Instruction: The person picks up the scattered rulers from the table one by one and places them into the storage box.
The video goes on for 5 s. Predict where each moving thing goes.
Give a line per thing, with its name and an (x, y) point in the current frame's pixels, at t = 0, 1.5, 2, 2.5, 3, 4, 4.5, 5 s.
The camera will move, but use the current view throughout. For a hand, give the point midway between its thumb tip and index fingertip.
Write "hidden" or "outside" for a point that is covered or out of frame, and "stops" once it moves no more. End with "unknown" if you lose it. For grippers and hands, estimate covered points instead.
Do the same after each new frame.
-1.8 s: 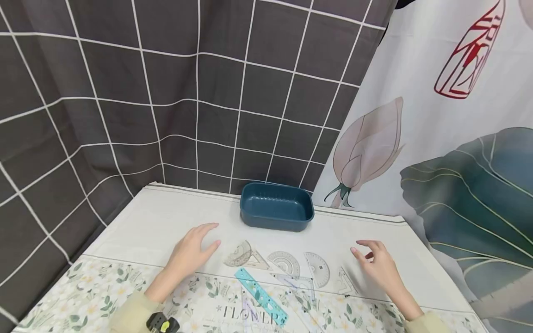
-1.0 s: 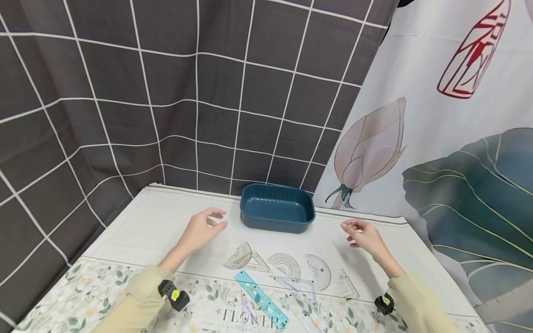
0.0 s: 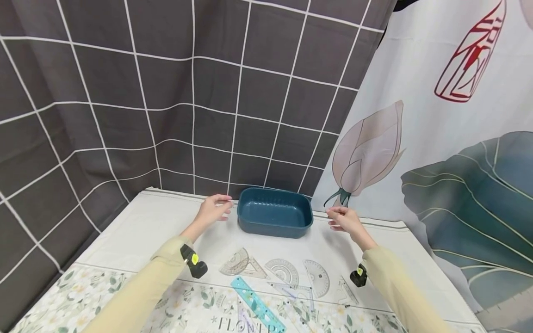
dark teal storage box: (275, 212) (275, 212) (276, 215) (277, 220) (276, 225) stops
left hand: (234, 202) (241, 204) (242, 206) (242, 210) (240, 214) stops
right hand: (331, 211) (315, 210) (316, 215) (318, 221) (319, 226) (320, 228) (320, 227) (328, 236)

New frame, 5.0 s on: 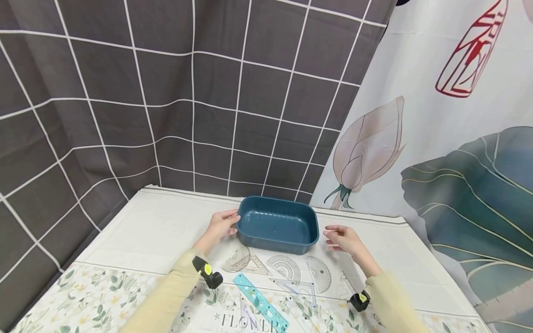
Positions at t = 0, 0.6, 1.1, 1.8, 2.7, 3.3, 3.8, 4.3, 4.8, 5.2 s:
small clear triangle ruler: (346, 287) (346, 287) (345, 286) (345, 285) (346, 280) (335, 253) (314, 231) (301, 227) (290, 219) (285, 217)
right hand: (330, 233) (343, 260) (352, 289) (350, 295) (354, 282) (340, 250) (321, 229) (308, 220) (299, 214) (295, 213)

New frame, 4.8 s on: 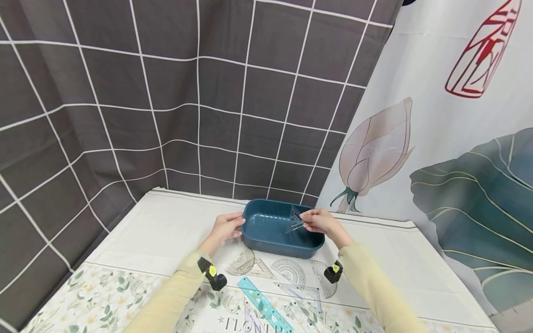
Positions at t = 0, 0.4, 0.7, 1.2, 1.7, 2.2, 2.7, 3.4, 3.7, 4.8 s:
small clear triangle ruler: (295, 222) (290, 220) (285, 228) (285, 233) stops
right hand: (304, 217) (300, 216) (297, 225) (295, 234) (297, 237) (298, 233) (304, 231) (323, 242) (330, 250) (327, 277)

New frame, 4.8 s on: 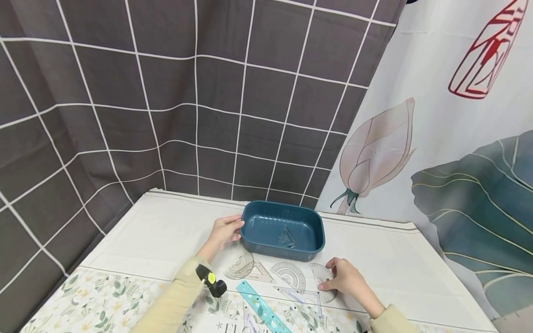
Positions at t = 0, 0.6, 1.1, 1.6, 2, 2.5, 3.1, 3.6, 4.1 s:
clear protractor with radial lines: (325, 281) (325, 281) (327, 280) (332, 271) (336, 269) (318, 248) (304, 232) (297, 227) (291, 233)
right hand: (328, 280) (329, 280) (335, 271) (339, 261) (340, 258) (327, 239) (312, 223) (306, 221) (301, 227)

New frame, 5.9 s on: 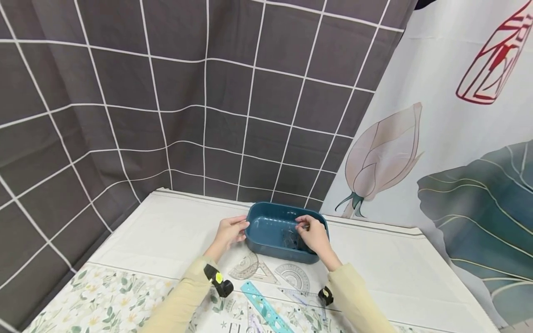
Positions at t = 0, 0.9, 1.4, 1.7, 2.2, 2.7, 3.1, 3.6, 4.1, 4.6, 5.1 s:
clear protractor with concentric arcs: (293, 277) (293, 277) (293, 277) (293, 277) (292, 275) (293, 275) (293, 279) (294, 280) (297, 277) (298, 278) (300, 257)
right hand: (300, 225) (307, 247) (307, 264) (306, 271) (301, 279) (300, 281) (304, 286) (306, 286) (307, 281) (309, 282) (312, 263)

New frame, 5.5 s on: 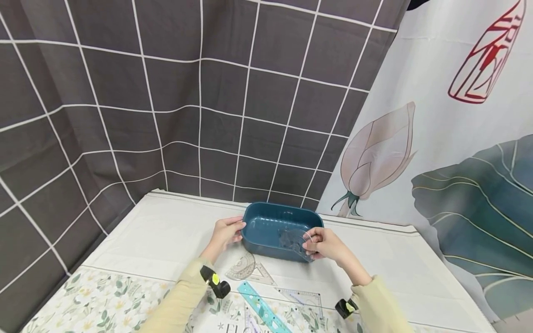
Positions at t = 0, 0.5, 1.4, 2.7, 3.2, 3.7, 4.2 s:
right hand: (307, 244) (303, 232) (297, 236) (299, 242) (299, 242) (296, 231) (294, 230)

